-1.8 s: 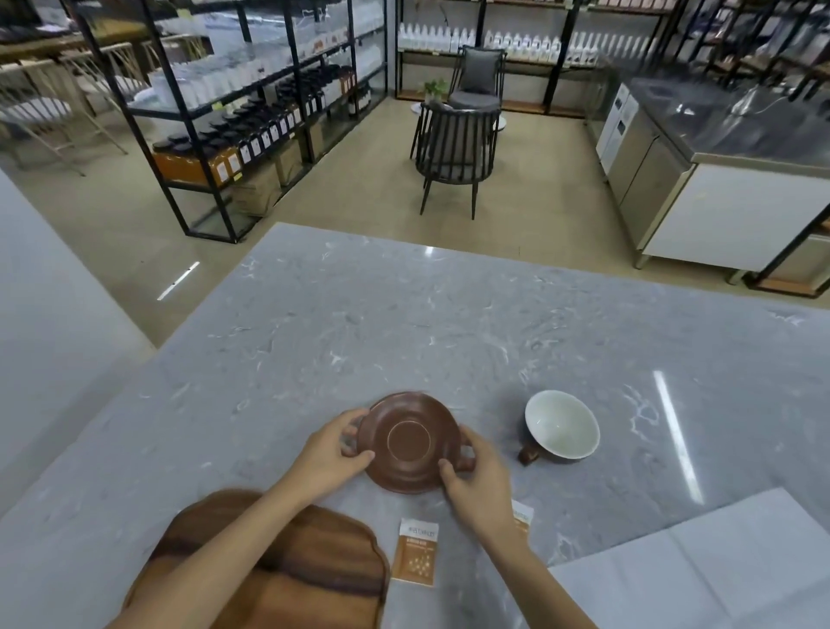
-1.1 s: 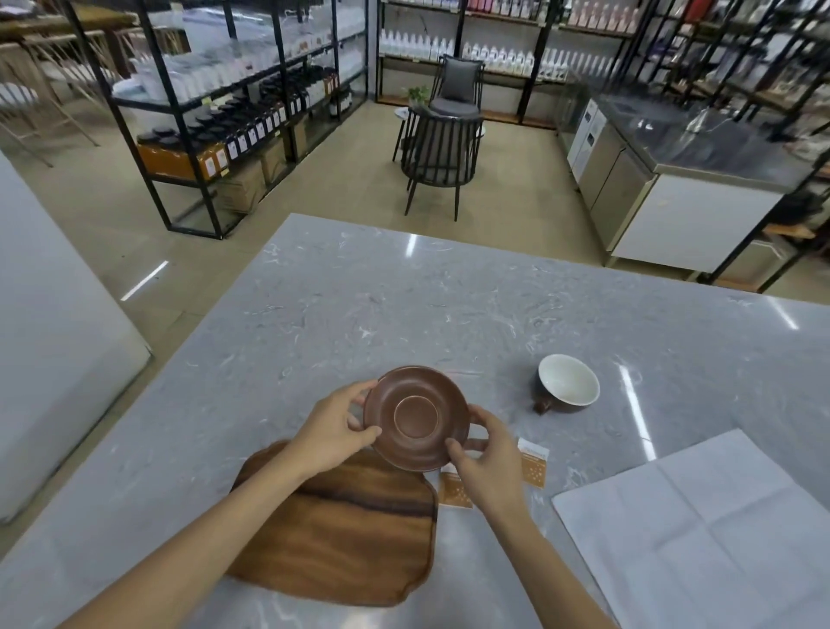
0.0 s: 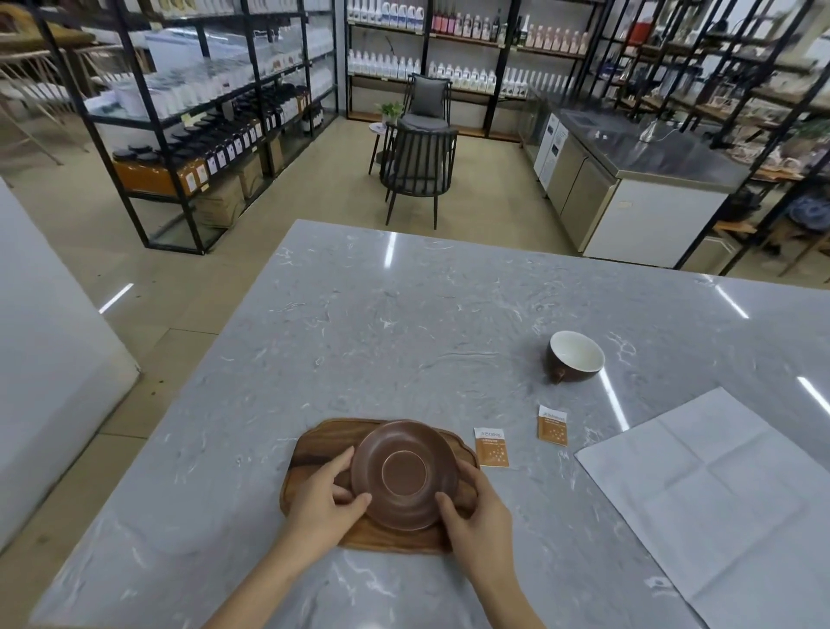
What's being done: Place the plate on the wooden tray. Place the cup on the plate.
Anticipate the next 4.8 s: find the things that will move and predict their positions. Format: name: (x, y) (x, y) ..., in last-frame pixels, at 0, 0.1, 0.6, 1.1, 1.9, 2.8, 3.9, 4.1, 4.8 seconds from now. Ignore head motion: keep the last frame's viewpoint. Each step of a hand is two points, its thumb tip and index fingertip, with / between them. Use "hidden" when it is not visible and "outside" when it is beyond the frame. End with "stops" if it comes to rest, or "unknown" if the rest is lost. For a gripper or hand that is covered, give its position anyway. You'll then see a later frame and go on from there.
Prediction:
brown saucer plate: (405, 475) (405, 475) (403, 478) (403, 477) (403, 494) stops
brown cup with white inside: (575, 357) (575, 357) (575, 357) (575, 357) (575, 357) (574, 355) (563, 353) (548, 359) (455, 409)
left hand: (371, 495)/(351, 442) (374, 502)/(350, 447) (383, 535)/(346, 455) (382, 531)/(345, 454) (468, 371)/(471, 353) (561, 351)/(563, 331) (555, 358)/(547, 330) (539, 366)/(530, 335) (441, 430)/(428, 386)
right hand: (438, 499)/(453, 464) (437, 500)/(456, 464) (407, 534)/(449, 467) (407, 531)/(450, 464) (572, 412)/(569, 401) (561, 362)/(541, 367) (555, 378)/(553, 381) (541, 388)/(538, 394) (446, 459)/(441, 472)

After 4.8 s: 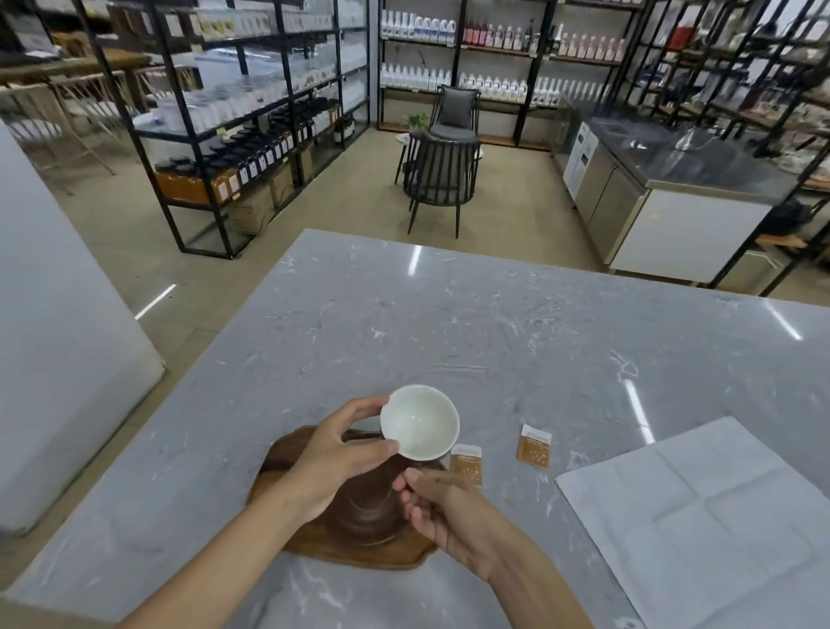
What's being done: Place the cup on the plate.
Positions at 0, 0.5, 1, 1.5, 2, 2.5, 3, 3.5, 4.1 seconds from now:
brown cup with white inside: (419, 424) (369, 466) (361, 476) (355, 477) stops
left hand: (398, 444)/(390, 400) (350, 490)/(345, 443) (342, 500)/(338, 447) (344, 496)/(342, 433) (348, 502)/(348, 438) (345, 502)/(347, 438) (346, 499)/(344, 436) stops
right hand: (402, 474)/(392, 488) (353, 517)/(339, 534) (349, 528)/(330, 545) (415, 479)/(412, 482) (375, 501)/(392, 445) (377, 500)/(393, 448) (383, 504)/(402, 453) (383, 505)/(408, 456) (385, 508)/(408, 459)

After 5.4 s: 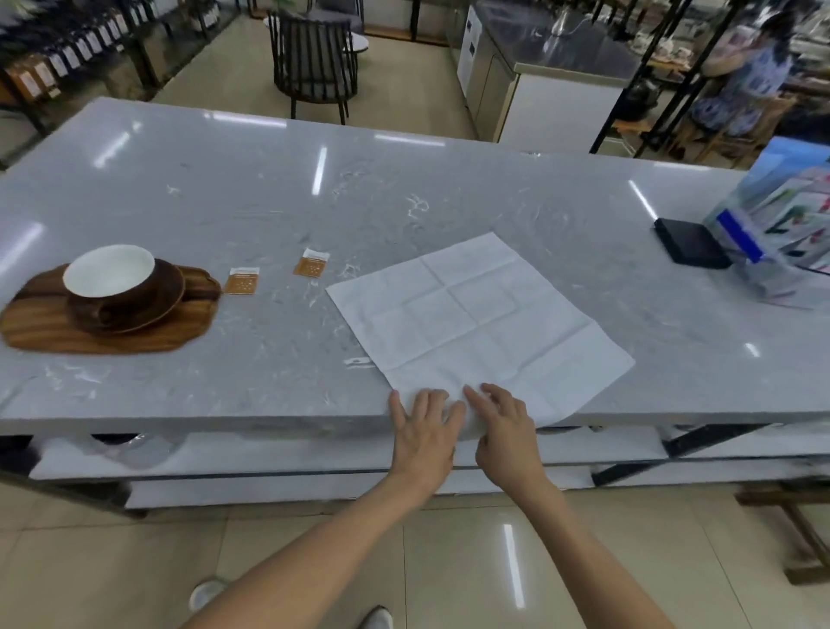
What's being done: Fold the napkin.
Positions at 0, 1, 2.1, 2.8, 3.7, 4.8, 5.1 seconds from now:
white paper napkin: (477, 331) (460, 332) (448, 309) (446, 318) (430, 341) (444, 244) (458, 207)
left hand: (443, 453)/(451, 414) (416, 396)/(405, 363) (324, 323)/(321, 318) (331, 259)/(336, 254) (331, 286)/(331, 281) (331, 193)/(338, 188) (338, 156)/(343, 149)
right hand: (494, 443)/(470, 393) (466, 381)/(458, 358) (582, 341)/(584, 339) (558, 275)/(556, 268) (524, 298)/(520, 283) (566, 205)/(564, 211) (578, 178)/(582, 178)

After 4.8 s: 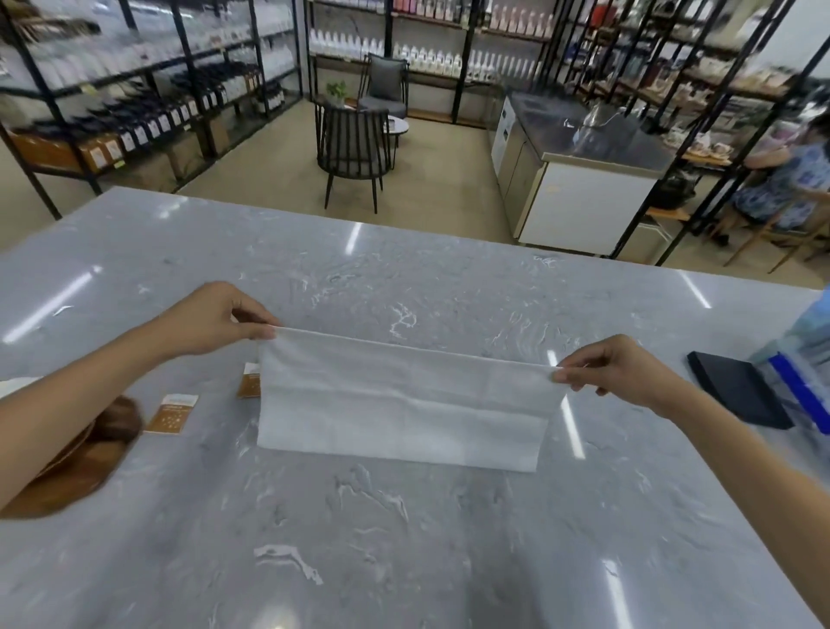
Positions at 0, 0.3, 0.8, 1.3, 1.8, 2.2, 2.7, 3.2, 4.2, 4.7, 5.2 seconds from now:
white paper napkin: (405, 399) (423, 356) (423, 464) (424, 513) (420, 512) (420, 512) (420, 512) (411, 517) (416, 512) (425, 528) (474, 605)
left hand: (270, 335)/(281, 328) (279, 297)/(288, 287) (259, 525)/(279, 517) (289, 546)/(301, 536) (349, 465)/(340, 427) (334, 463)/(322, 423) (317, 482)/(305, 439) (311, 485)/(303, 441) outside/(300, 574) outside outside
right hand: (556, 377)/(557, 377) (574, 339)/(580, 338) (589, 541)/(586, 529) (550, 548)/(548, 536) (476, 472)/(486, 435) (545, 467)/(547, 437) (554, 565)/(560, 527) (560, 620)/(553, 595) outside outside outside

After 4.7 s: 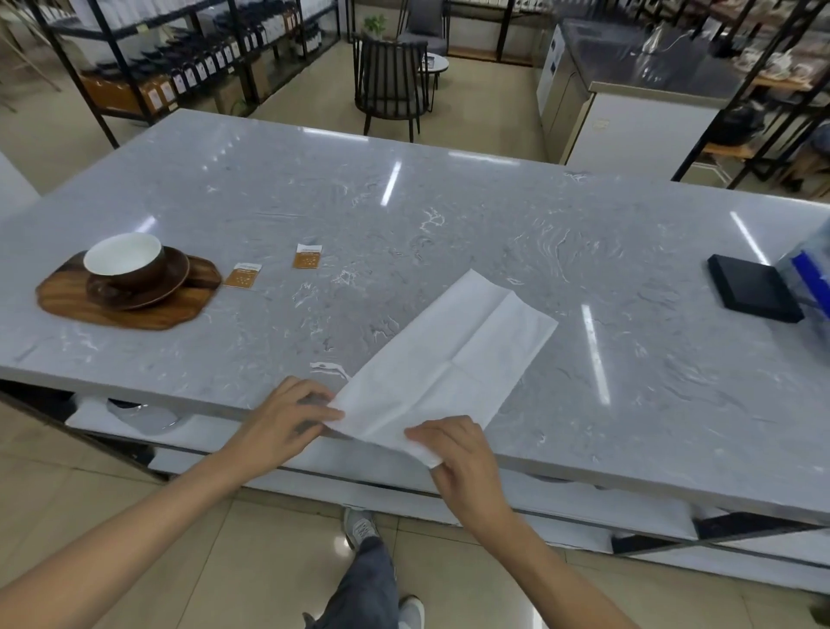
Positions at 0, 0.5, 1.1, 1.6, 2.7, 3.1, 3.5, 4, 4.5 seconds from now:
white paper napkin: (444, 366) (475, 377) (478, 361) (466, 391) (469, 383) (469, 383) (463, 393) (463, 379) (452, 375)
left hand: (329, 428)/(344, 419) (393, 410)/(401, 397) (439, 285)/(441, 287) (434, 315)/(431, 308) (460, 383)/(460, 352) (431, 390)/(426, 360) (483, 489)/(491, 440) (486, 429)/(499, 422) (446, 345)/(455, 340)
right hand: (434, 446)/(415, 429) (556, 438)/(549, 428) (561, 310)/(564, 296) (539, 332)/(543, 325) (492, 373)/(504, 347) (500, 415)/(513, 381) (507, 483)/(505, 419) (535, 433)/(528, 417) (488, 403)/(484, 386)

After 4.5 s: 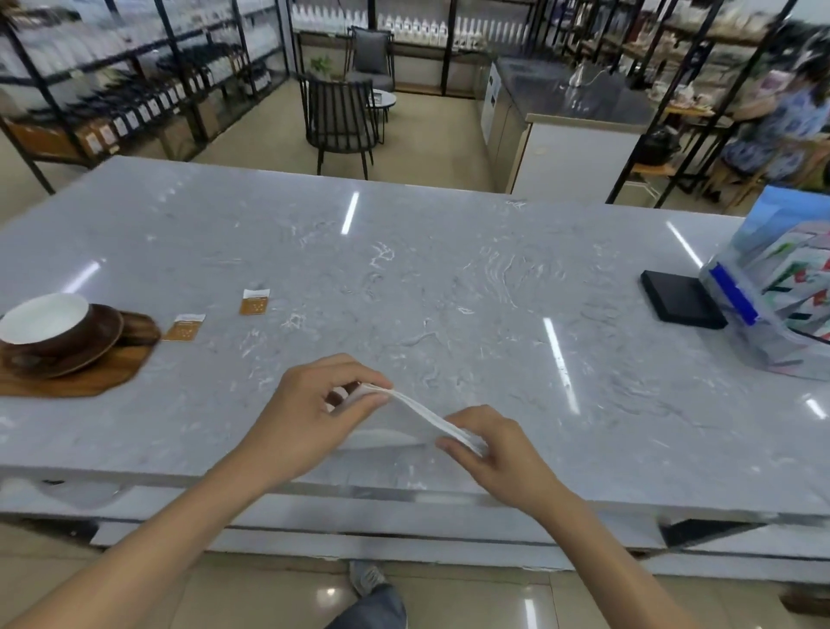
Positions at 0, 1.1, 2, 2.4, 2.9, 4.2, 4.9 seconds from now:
white paper napkin: (402, 418) (391, 397) (389, 408) (390, 408) (390, 408) (396, 420) (396, 427)
left hand: (385, 395)/(393, 389) (333, 358)/(341, 353) (318, 432)/(325, 433) (366, 394)/(367, 382) (376, 397)/(358, 359) (370, 499)/(365, 444) (357, 495)/(372, 476)
right hand: (437, 444)/(433, 427) (453, 359)/(451, 356) (451, 441)/(446, 431) (418, 407)/(412, 394) (407, 405)/(434, 371) (452, 413)/(446, 391) (428, 499)/(417, 478)

